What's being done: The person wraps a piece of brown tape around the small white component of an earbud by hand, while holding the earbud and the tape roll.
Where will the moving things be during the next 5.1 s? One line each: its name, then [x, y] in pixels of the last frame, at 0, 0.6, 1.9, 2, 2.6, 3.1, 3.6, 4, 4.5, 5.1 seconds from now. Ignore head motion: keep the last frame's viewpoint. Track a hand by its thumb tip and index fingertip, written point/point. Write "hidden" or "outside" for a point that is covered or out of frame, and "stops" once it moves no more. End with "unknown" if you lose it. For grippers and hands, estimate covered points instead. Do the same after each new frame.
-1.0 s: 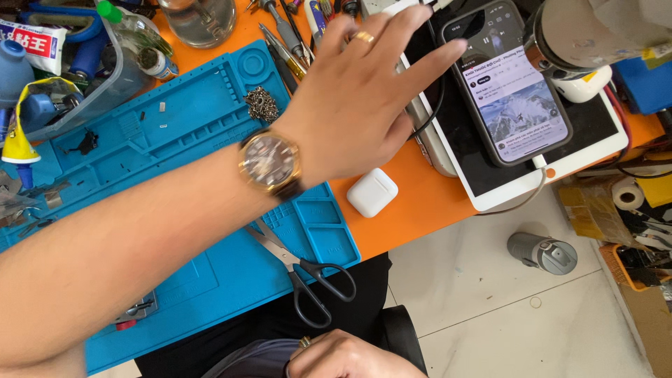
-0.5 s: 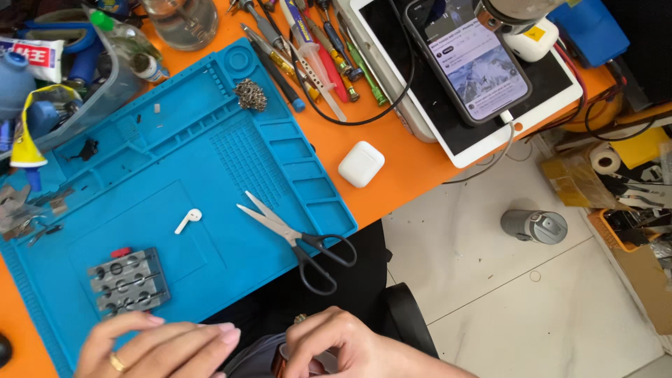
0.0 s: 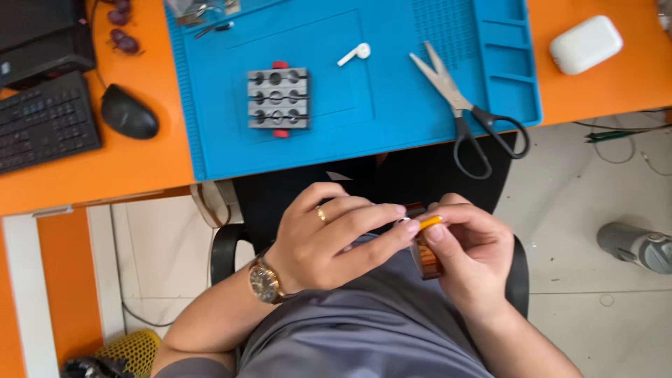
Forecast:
white earbud with tape-wrapped stem: [422, 225] [418, 209] [434, 216] [434, 216] [437, 217] [466, 263] [469, 266] [453, 241] [451, 244] [448, 244]
roll of brown tape: [423, 247] [417, 213] [425, 218] [426, 217] [432, 214] [445, 220] [447, 220] [440, 214] [443, 213] [434, 213]
left hand: [402, 234]/[415, 225] [400, 214]/[398, 197] [422, 226]/[412, 198] [413, 218]/[411, 201] [420, 226]/[414, 226] [449, 281]/[430, 255] [440, 272]/[435, 246] [433, 257]/[430, 244] [425, 232]/[434, 280] [423, 223]/[429, 282]
right hand: [431, 226]/[427, 220] [427, 212]/[429, 207] [442, 221]/[444, 212] [442, 220]/[444, 213] [441, 221]/[447, 216] [461, 257]/[468, 246] [465, 264]/[471, 257] [460, 244]/[461, 233] [457, 248]/[458, 233] [461, 250]/[454, 234]

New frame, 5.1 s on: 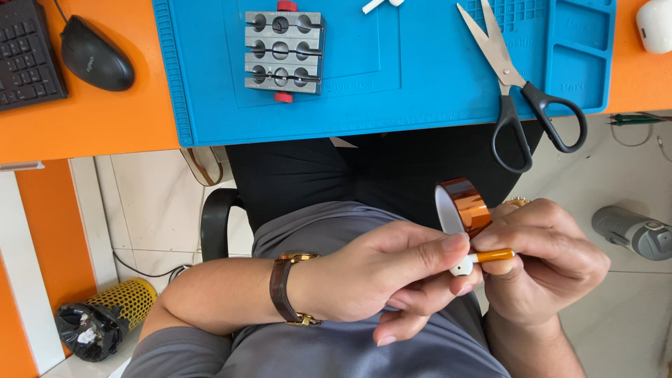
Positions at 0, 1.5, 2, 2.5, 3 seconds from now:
white earbud with tape-wrapped stem: [482, 257] [506, 303] [503, 303] [501, 281] [492, 267]
roll of brown tape: [464, 214] [483, 235] [482, 236] [485, 229] [479, 222]
left hand: [462, 237]/[458, 302] [480, 277]/[492, 268] [479, 274]/[489, 289] [501, 307]/[463, 254] [474, 290]/[455, 278]
right hand: [496, 263]/[482, 238] [513, 309]/[506, 274] [509, 307]/[505, 278] [511, 291]/[504, 264] [499, 278]/[499, 252]

